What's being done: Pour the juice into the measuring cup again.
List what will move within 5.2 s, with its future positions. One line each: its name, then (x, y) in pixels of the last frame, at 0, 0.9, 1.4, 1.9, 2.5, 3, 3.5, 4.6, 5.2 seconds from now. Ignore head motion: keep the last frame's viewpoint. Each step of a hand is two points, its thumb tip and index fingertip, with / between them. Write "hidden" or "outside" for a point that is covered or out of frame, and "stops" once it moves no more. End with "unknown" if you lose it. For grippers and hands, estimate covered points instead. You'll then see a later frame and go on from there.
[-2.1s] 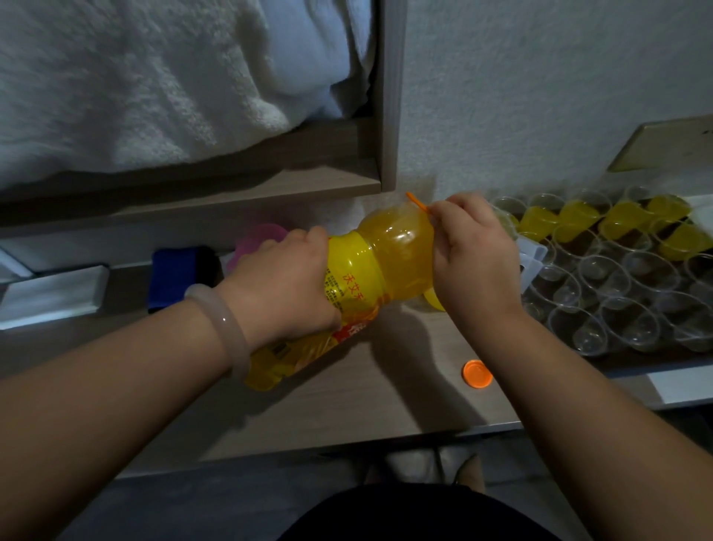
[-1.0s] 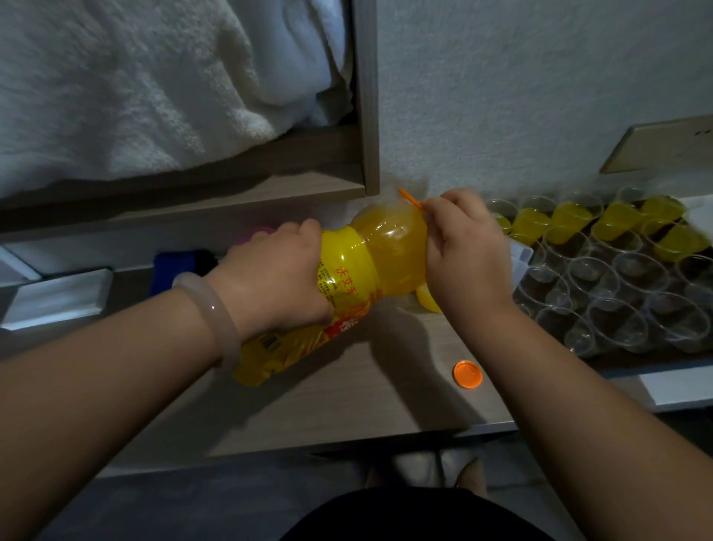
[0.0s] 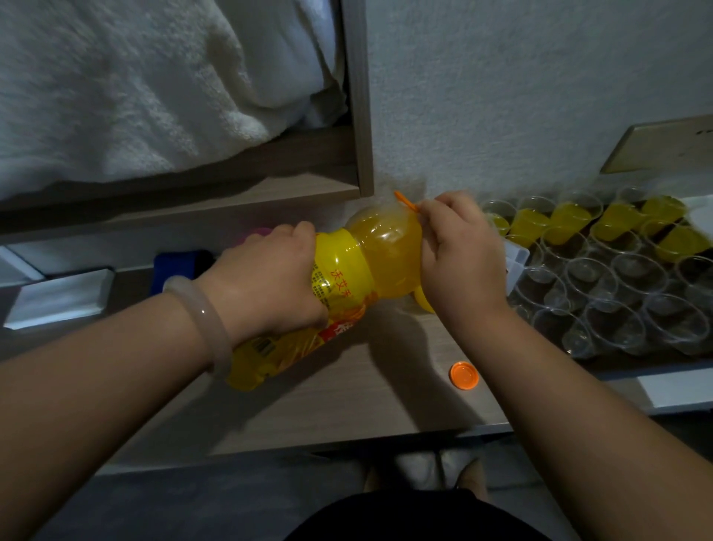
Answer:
large juice bottle with yellow label: (328, 287) (328, 283) (327, 282) (326, 282) (326, 284) (341, 292) (349, 288) (359, 288) (348, 298)
left hand: (334, 325)/(314, 248) (338, 323)/(318, 243) (336, 322)/(318, 241) (335, 321)/(316, 242) (333, 323)/(319, 242) (344, 334)/(326, 246) (349, 339)/(326, 261) (357, 341)/(320, 280) (396, 380)/(409, 380)
right hand: (421, 216)/(413, 214) (429, 218)/(422, 212) (426, 216)/(420, 213) (425, 213)/(416, 214) (422, 215)/(415, 213) (421, 220)/(414, 208) (397, 241)/(385, 223) (347, 289)/(354, 284) (489, 262)/(517, 222)

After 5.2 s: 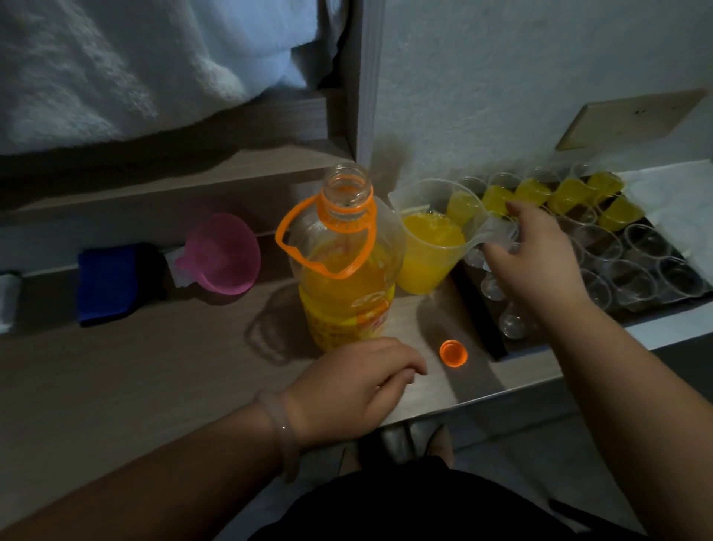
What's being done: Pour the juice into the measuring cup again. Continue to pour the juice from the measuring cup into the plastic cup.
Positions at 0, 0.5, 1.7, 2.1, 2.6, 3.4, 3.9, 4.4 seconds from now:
translucent measuring cup: (432, 236) (429, 238) (435, 210) (506, 158) (612, 104) outside outside outside
left hand: (412, 369)/(423, 368) (467, 336)/(482, 334) (501, 277)/(520, 273) (543, 252)/(554, 252) (567, 199)/(579, 195) (643, 155)/(639, 152) (650, 182)/(635, 173) (626, 206)/(634, 173)
right hand: (485, 238)/(508, 196) (469, 249)/(485, 239) (478, 228)/(494, 238) (574, 174)/(578, 180) (690, 111)/(712, 109) outside outside outside

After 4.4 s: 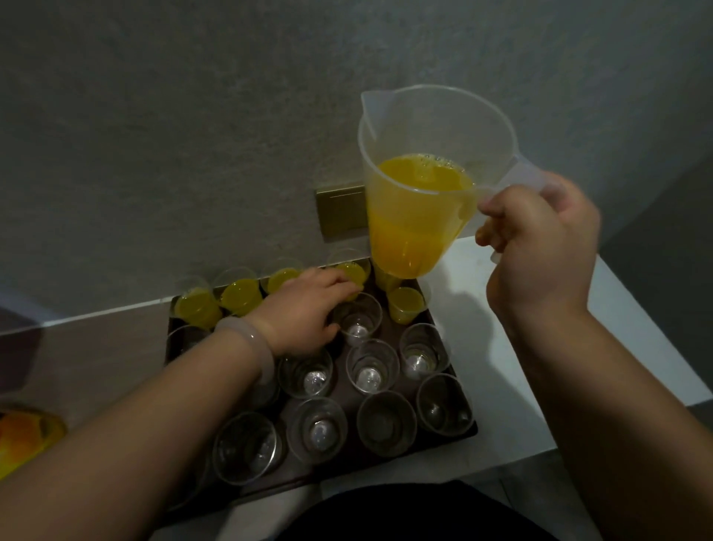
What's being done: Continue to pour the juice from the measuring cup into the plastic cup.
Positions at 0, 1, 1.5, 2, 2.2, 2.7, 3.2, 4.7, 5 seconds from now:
translucent measuring cup: (427, 184) (445, 176) (436, 182) (393, 209) (382, 227) (383, 243) (380, 251) (389, 257) (387, 252)
small clear plastic cup: (356, 318) (359, 308) (306, 234) (281, 238) (283, 262) (291, 279) (291, 293) (296, 300) (295, 294)
left hand: (345, 323)/(366, 276) (358, 321)/(374, 256) (343, 249)/(307, 192) (314, 259)/(282, 201) (314, 279)/(284, 217) (323, 299)/(295, 236) (324, 309)/(299, 247) (329, 320)/(300, 256) (329, 314)/(296, 248)
right hand: (487, 200)/(494, 208) (503, 190)/(509, 196) (498, 187)/(510, 192) (458, 139)/(465, 183) (418, 142)/(444, 182) (383, 156)/(431, 177) (380, 170)/(427, 190) (377, 175)/(427, 196) (398, 165)/(453, 187)

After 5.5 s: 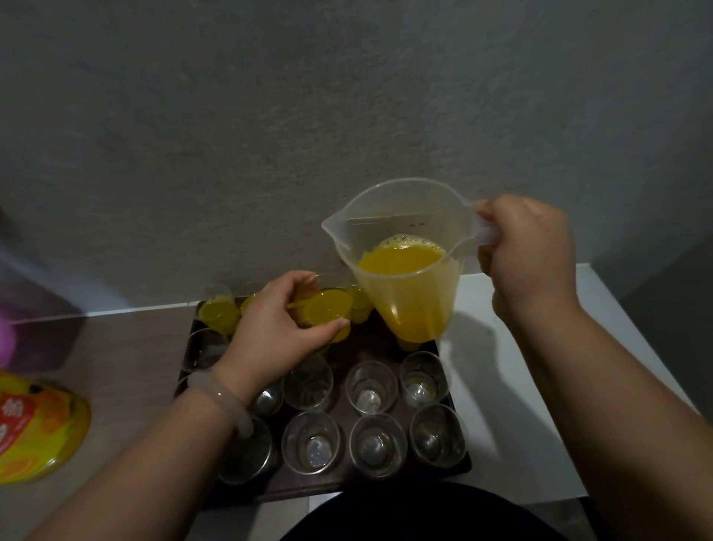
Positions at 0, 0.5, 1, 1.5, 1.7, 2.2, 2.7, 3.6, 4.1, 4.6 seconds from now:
translucent measuring cup: (407, 259) (441, 245) (443, 255) (446, 257) (444, 260) (428, 260) (387, 271) (384, 267) (386, 268) (359, 278)
small clear plastic cup: (324, 307) (362, 308) (367, 326) (370, 334) (368, 333) (362, 337) stops
small clear plastic cup: (312, 340) (312, 340) (312, 340) (312, 340) (312, 340) (312, 340) (312, 340) (314, 338) (307, 320) (277, 300)
left hand: (346, 325)/(320, 274) (375, 336)/(363, 281) (374, 346)/(379, 291) (372, 348)/(388, 293) (369, 348)/(387, 293) (336, 318)/(347, 277) (323, 342)/(294, 314) (332, 344)/(304, 314) (322, 328)/(301, 285) (301, 316)/(287, 256)
right hand: (480, 206)/(472, 235) (526, 208)/(525, 243) (527, 222)/(521, 251) (531, 226)/(521, 257) (529, 230)/(523, 262) (512, 228)/(502, 260) (469, 239)/(459, 267) (460, 239)/(445, 261) (458, 230)/(450, 252) (388, 200)/(424, 236)

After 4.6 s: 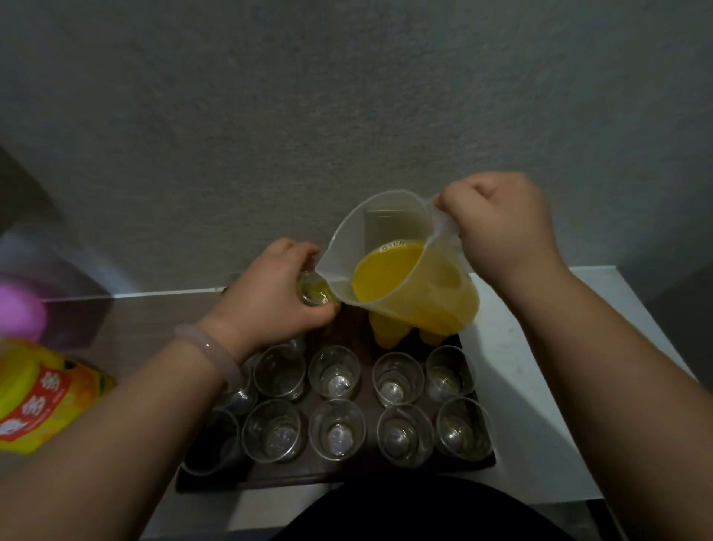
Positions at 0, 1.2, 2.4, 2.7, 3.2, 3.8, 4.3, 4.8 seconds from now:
translucent measuring cup: (403, 265) (409, 281) (404, 273) (397, 269) (436, 252) (445, 252) (439, 254) (436, 256)
small clear plastic cup: (315, 286) (322, 304) (316, 301) (314, 294) (338, 298) (342, 313) (340, 319) (337, 326)
left hand: (336, 303)/(323, 244) (342, 330)/(330, 264) (338, 323)/(323, 265) (333, 316)/(316, 266) (351, 318)/(340, 268) (344, 332)/(357, 274) (340, 335)/(360, 282) (332, 343)/(359, 294)
right hand: (436, 188)/(475, 225) (404, 195)/(445, 222) (410, 187)/(453, 212) (450, 195)/(467, 232) (520, 227)/(506, 243) (526, 229)/(512, 240) (526, 221)/(520, 251) (524, 223)/(518, 254)

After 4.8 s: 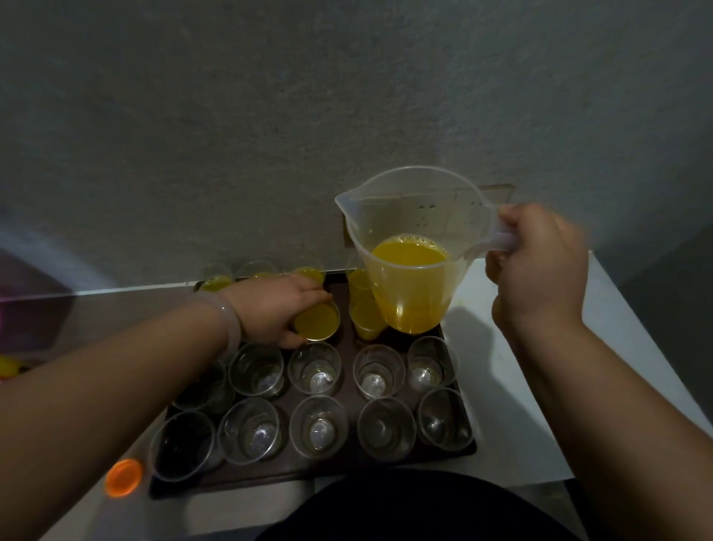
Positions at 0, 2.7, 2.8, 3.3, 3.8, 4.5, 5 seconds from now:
translucent measuring cup: (414, 249) (364, 275) (366, 272) (320, 255) (273, 269) (260, 276) (266, 284)
small clear plastic cup: hidden (257, 328) (258, 328) (246, 301) (217, 285) (212, 289) (220, 296)
left hand: (310, 339)/(338, 287) (278, 333)/(254, 295) (278, 333)/(253, 295) (259, 314)/(254, 260) (231, 310)/(225, 234) (228, 316)/(225, 247) (239, 325)/(233, 253)
right hand: (505, 213)/(499, 246) (445, 245)/(429, 245) (452, 245)/(440, 256) (405, 223)/(382, 235) (303, 196)/(342, 236) (248, 185)/(277, 221) (241, 186)/(277, 223)

